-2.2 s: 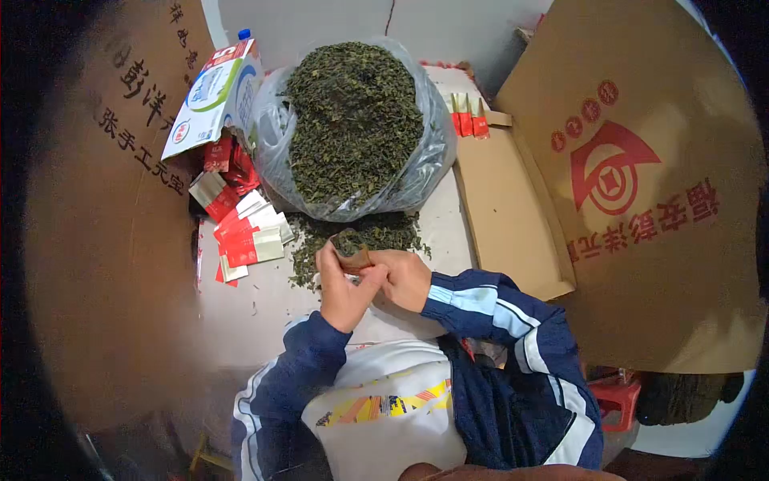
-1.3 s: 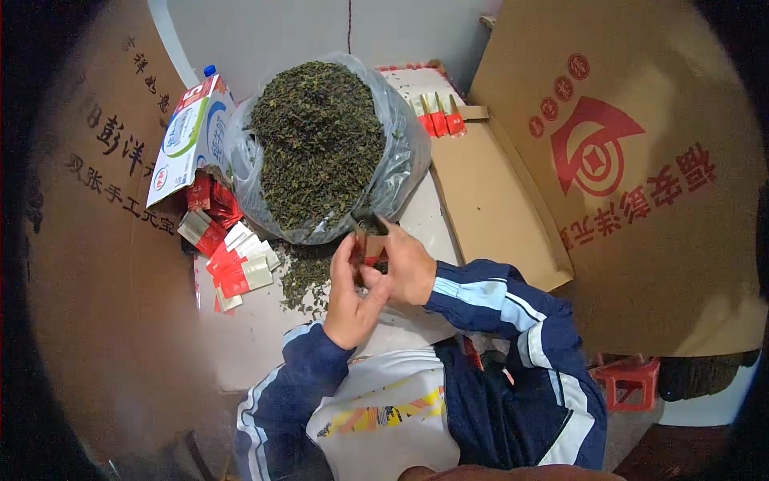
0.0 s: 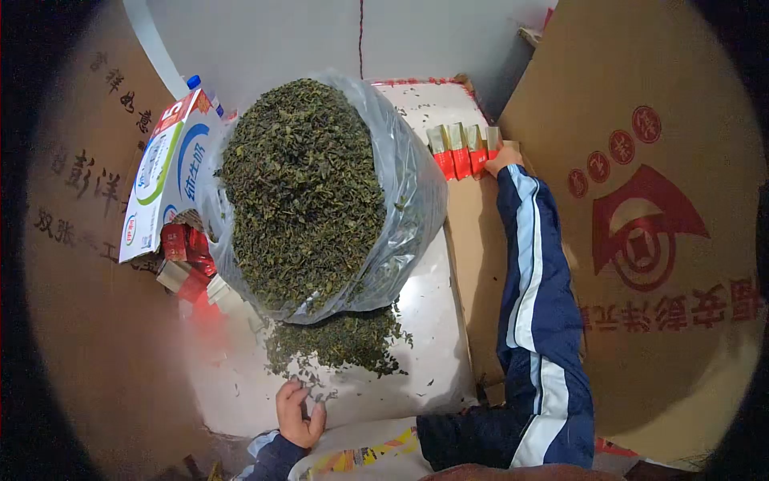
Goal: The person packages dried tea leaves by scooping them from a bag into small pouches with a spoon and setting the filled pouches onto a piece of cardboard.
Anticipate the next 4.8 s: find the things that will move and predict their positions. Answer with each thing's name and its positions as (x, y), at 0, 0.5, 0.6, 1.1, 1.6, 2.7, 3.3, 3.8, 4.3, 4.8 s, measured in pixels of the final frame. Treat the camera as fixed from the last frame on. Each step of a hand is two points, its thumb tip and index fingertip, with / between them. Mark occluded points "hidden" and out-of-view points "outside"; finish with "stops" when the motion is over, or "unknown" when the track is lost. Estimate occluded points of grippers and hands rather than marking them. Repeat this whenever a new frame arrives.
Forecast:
red and gold tea pouch: (493, 144) (491, 145) (492, 146) (483, 148) (463, 180) stops
red and gold tea pouch: (229, 332) (229, 332) (229, 332) (229, 332) (239, 335) (259, 345) (296, 368) (296, 370) (301, 369) (304, 370)
clear plastic spoon: (355, 380) (355, 380) (355, 380) (355, 380) (355, 380) (343, 366) (326, 358) (324, 315) (323, 303) (329, 310)
left hand: (319, 407)/(304, 392) (318, 407)/(305, 393) (319, 408)/(304, 394) (307, 405)/(300, 397) (222, 350)/(217, 328) (250, 371)/(228, 342) (306, 393)/(266, 362) (304, 392)/(270, 364) (308, 391)/(278, 362) (309, 391)/(281, 364)
right hand: (488, 164)/(497, 155) (484, 166)/(495, 162) (490, 168)/(501, 166) (485, 157)/(489, 139) (371, 384)/(355, 369) (360, 384)/(363, 376) (344, 369)/(341, 357) (341, 313)/(337, 310) (347, 304)/(339, 297) (354, 311)/(346, 307)

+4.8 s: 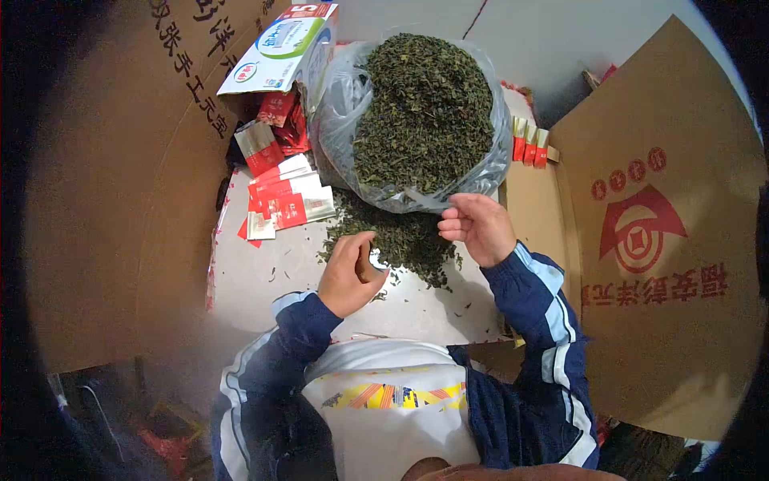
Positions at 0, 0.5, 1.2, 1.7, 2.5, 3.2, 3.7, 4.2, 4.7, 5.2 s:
red and gold tea pouch: (368, 261) (370, 261) (375, 231) (372, 218) (381, 236) (379, 237) (379, 240) (379, 232) (375, 228) (385, 238)
clear plastic spoon: (431, 200) (432, 186) (434, 169) (427, 204) (411, 231) (441, 201) (451, 174) (441, 177) (427, 213) (414, 224)
left hand: (382, 273)/(371, 235) (384, 273)/(373, 235) (392, 250)/(375, 204) (382, 237)/(368, 194) (387, 247)/(381, 213) (392, 243)/(378, 214) (391, 250)/(376, 222) (396, 240)/(376, 208) (392, 239)/(372, 205) (395, 247)/(383, 215)
right hand: (463, 198)/(453, 197) (455, 179)/(448, 181) (456, 177)/(450, 170) (458, 213)/(450, 206) (444, 243)/(425, 233) (461, 210)/(456, 201) (468, 174)/(466, 173) (467, 182)/(460, 177) (464, 217)/(454, 213) (447, 230)/(429, 222)

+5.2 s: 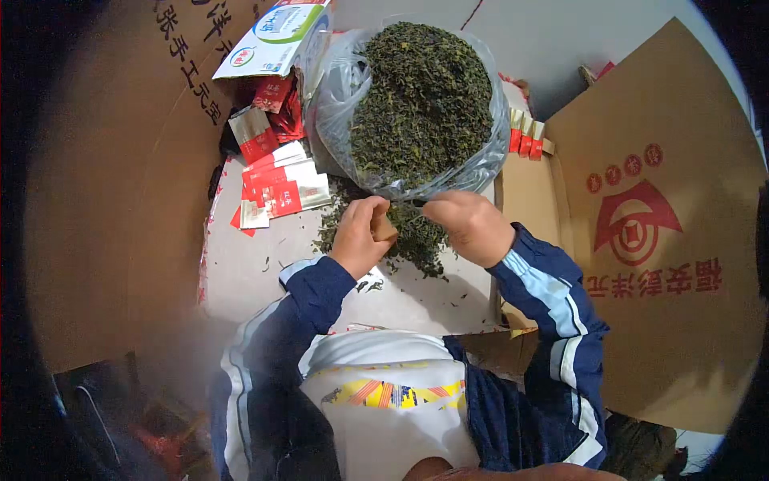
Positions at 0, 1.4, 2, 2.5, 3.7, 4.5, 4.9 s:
red and gold tea pouch: (383, 226) (377, 228) (377, 223) (381, 227) (370, 232) (407, 242) (435, 237)
clear plastic spoon: (415, 212) (449, 163) (435, 195) (408, 219) (407, 267) hidden hidden
left hand: (392, 235)/(381, 203) (391, 236)/(376, 207) (391, 230)/(372, 198) (392, 236)/(377, 204) (384, 241)/(366, 214) (413, 251)/(396, 211) (418, 261)/(410, 223)
right hand: (448, 218)/(430, 210) (470, 164)/(465, 164) (469, 202)/(459, 193) (443, 236)/(424, 223) (436, 279)/(425, 270) (415, 261)/(416, 246) (452, 236)/(446, 231)

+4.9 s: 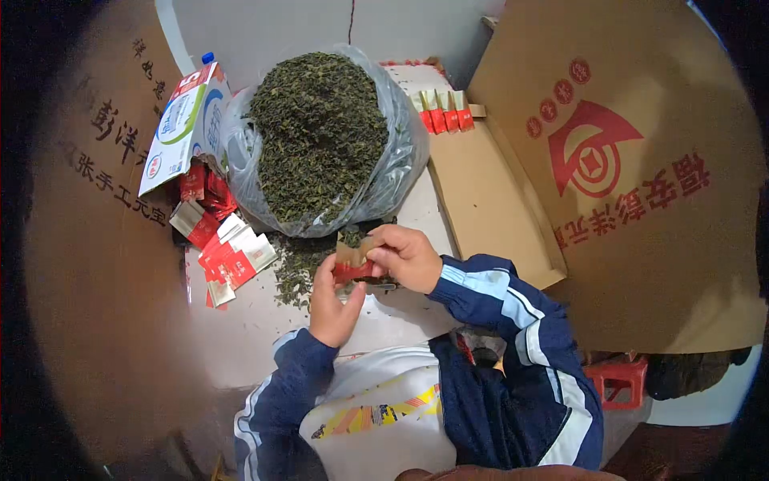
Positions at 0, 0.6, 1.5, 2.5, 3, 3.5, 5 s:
red and gold tea pouch: (354, 261) (369, 249) (489, 128) (473, 112) stops
left hand: (359, 284)/(338, 253) (357, 277)/(363, 256) (327, 326)/(324, 312) (326, 323)/(321, 311) (327, 322)/(323, 309) (335, 321)/(331, 310) (249, 285)/(241, 262)
right hand: (372, 252)/(366, 250) (363, 270)/(370, 224) (480, 132)/(494, 128) (469, 114)/(478, 111) (469, 112)/(478, 110) (501, 156)/(499, 145) (409, 324)/(405, 320)

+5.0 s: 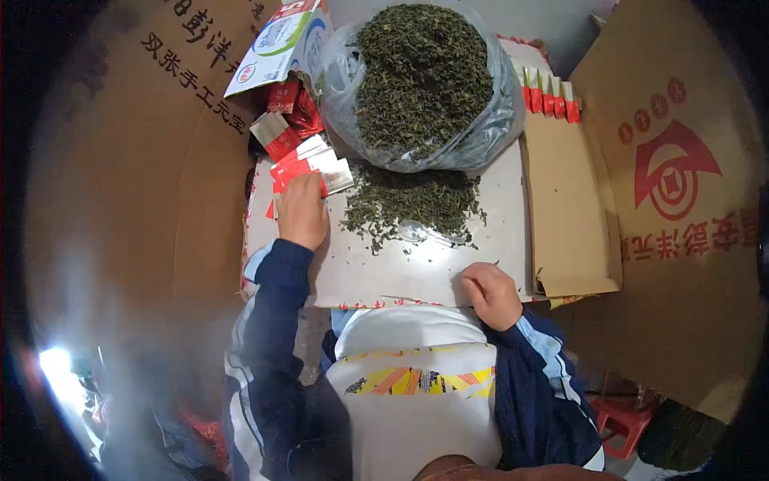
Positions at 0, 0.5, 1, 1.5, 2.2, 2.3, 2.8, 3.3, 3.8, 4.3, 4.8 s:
red and gold tea pouch: (327, 180) (339, 184) (355, 199) (375, 225) (384, 231) (390, 234) (395, 226) (390, 206) (388, 203) (389, 189) (389, 179)
clear plastic spoon: (430, 237) (430, 237) (430, 237) (434, 239) (430, 242) (422, 242) (418, 230) (436, 177) (442, 142) (443, 122) (442, 128)
left hand: (319, 202)/(318, 177) (325, 196)/(329, 173) (337, 219)/(347, 179) (383, 241)/(378, 191) (381, 242)/(384, 202) (386, 243)/(390, 205) (401, 232)/(396, 201) (400, 216)/(388, 188) (398, 214)/(385, 188) (401, 200)/(381, 169) (401, 192)/(376, 159)
right hand: (470, 281)/(467, 276) (464, 281)/(463, 276) (467, 254)/(462, 240) (456, 251)/(451, 238) (453, 244)/(448, 248) (449, 244)/(445, 246) (434, 230)/(428, 235) (473, 177)/(464, 183) (458, 137)/(457, 138) (457, 126)/(457, 118) (464, 135)/(461, 127)

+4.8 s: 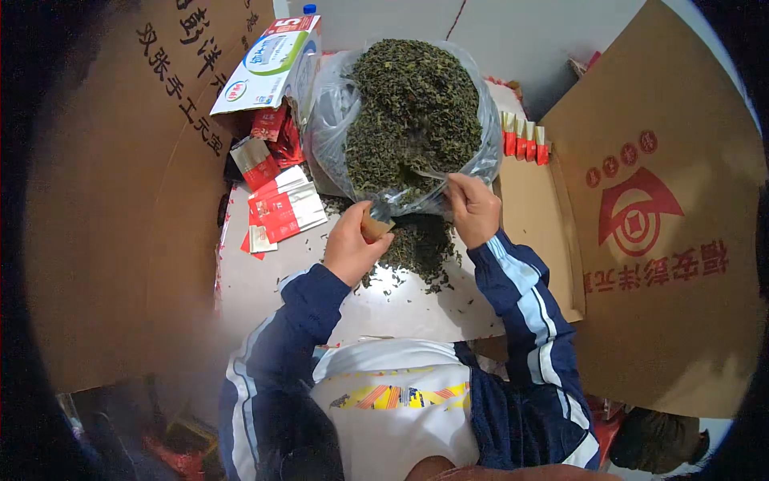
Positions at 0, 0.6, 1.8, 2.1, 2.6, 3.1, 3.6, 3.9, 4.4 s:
red and gold tea pouch: (376, 222) (377, 215) (385, 233) (388, 234) (385, 228) (382, 223) (391, 234) (386, 237) (383, 237)
clear plastic spoon: (430, 174) (427, 208) (440, 189) (439, 171) (437, 172) (433, 208) (413, 219) (402, 227) (431, 199)
left hand: (389, 237)/(364, 202) (382, 236)/(369, 201) (393, 246)/(377, 212) (396, 246)/(381, 213) (394, 244)/(374, 210) (394, 243)/(372, 205) (397, 250)/(381, 212) (396, 249)/(376, 213) (395, 249)/(375, 213)
right hand: (453, 185)/(451, 177) (463, 218)/(455, 207) (463, 183)/(460, 185) (458, 168)/(462, 165) (463, 182)/(458, 176) (466, 211)/(461, 202) (448, 233)/(431, 224) (436, 270)/(418, 247) (455, 200)/(449, 193)

